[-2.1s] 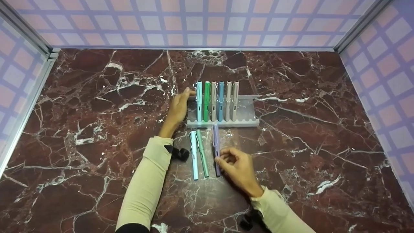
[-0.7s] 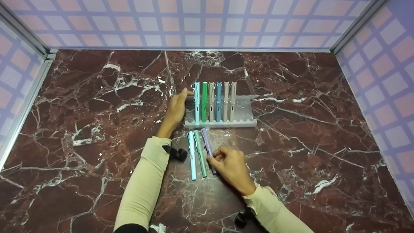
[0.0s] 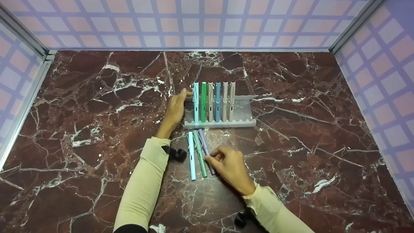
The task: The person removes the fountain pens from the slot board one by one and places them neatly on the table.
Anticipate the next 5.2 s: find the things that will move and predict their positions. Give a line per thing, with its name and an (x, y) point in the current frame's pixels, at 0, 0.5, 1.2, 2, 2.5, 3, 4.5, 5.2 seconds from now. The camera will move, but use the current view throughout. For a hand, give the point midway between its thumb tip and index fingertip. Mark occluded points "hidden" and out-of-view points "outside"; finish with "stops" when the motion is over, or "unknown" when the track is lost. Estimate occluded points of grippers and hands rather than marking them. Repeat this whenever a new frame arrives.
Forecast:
beige fountain pen: (232, 102) (232, 102) (232, 102) (232, 102) (235, 102) (256, 101) (269, 125) (261, 125)
right hand: (206, 155) (212, 145) (232, 113) (229, 107) (231, 107) (251, 103) (264, 130) (255, 128)

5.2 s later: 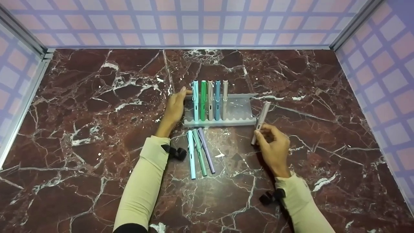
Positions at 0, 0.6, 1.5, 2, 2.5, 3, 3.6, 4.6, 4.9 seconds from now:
beige fountain pen: (261, 123) (223, 122) (223, 147) (218, 148) (216, 148) (213, 149) stops
right hand: (255, 127) (220, 127) (220, 150) (216, 151) (214, 152) (213, 152) (212, 147) (218, 136) (223, 125)

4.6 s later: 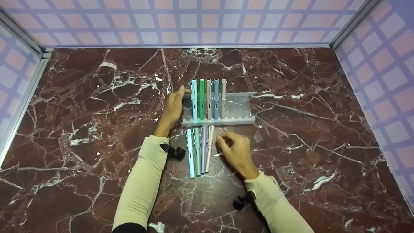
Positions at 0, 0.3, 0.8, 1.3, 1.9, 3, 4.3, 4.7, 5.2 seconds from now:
pinkish beige fountain pen: (224, 99) (224, 99) (224, 99) (224, 98) (224, 98) (233, 98) (265, 95) (278, 95) (278, 95)
right hand: (216, 135) (221, 124) (223, 112) (221, 106) (220, 107) (228, 106) (256, 100) (267, 100) (269, 101)

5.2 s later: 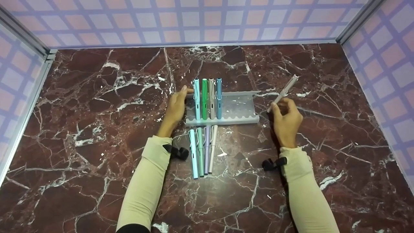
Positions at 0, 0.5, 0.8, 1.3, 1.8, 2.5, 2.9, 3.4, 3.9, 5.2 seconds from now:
pinkish beige fountain pen: (283, 93) (280, 92) (281, 93) (278, 101) (277, 101) (276, 109) (275, 116) (275, 116) (274, 116) (266, 117)
right hand: (273, 99) (271, 97) (271, 99) (268, 107) (267, 107) (268, 115) (267, 121) (266, 121) (265, 122) (258, 123)

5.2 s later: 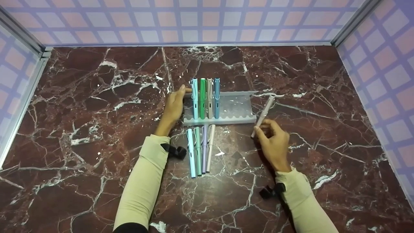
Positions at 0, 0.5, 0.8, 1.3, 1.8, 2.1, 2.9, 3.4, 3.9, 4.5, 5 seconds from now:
pinkish beige fountain pen: (263, 117) (243, 118) (231, 119) (230, 120) (229, 119) (226, 116) (226, 125) (226, 142) (224, 150) (220, 150) (217, 149)
right hand: (255, 123) (235, 124) (225, 126) (225, 126) (223, 125) (221, 122) (222, 132) (222, 150) (221, 157) (219, 157) (217, 155)

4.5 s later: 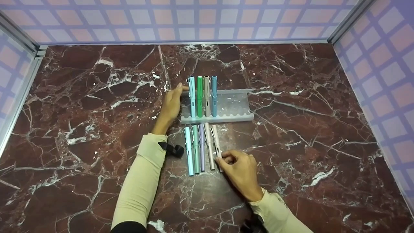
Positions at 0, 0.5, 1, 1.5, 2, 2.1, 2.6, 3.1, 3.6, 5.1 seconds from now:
steel blue fountain pen: (214, 96) (214, 96) (214, 96) (214, 96) (215, 96) (215, 95) (215, 95) (216, 96) (226, 99) (254, 95)
right hand: (216, 155) (214, 153) (220, 126) (217, 107) (212, 107) (212, 108) (212, 108) (212, 109) (216, 108) (242, 104)

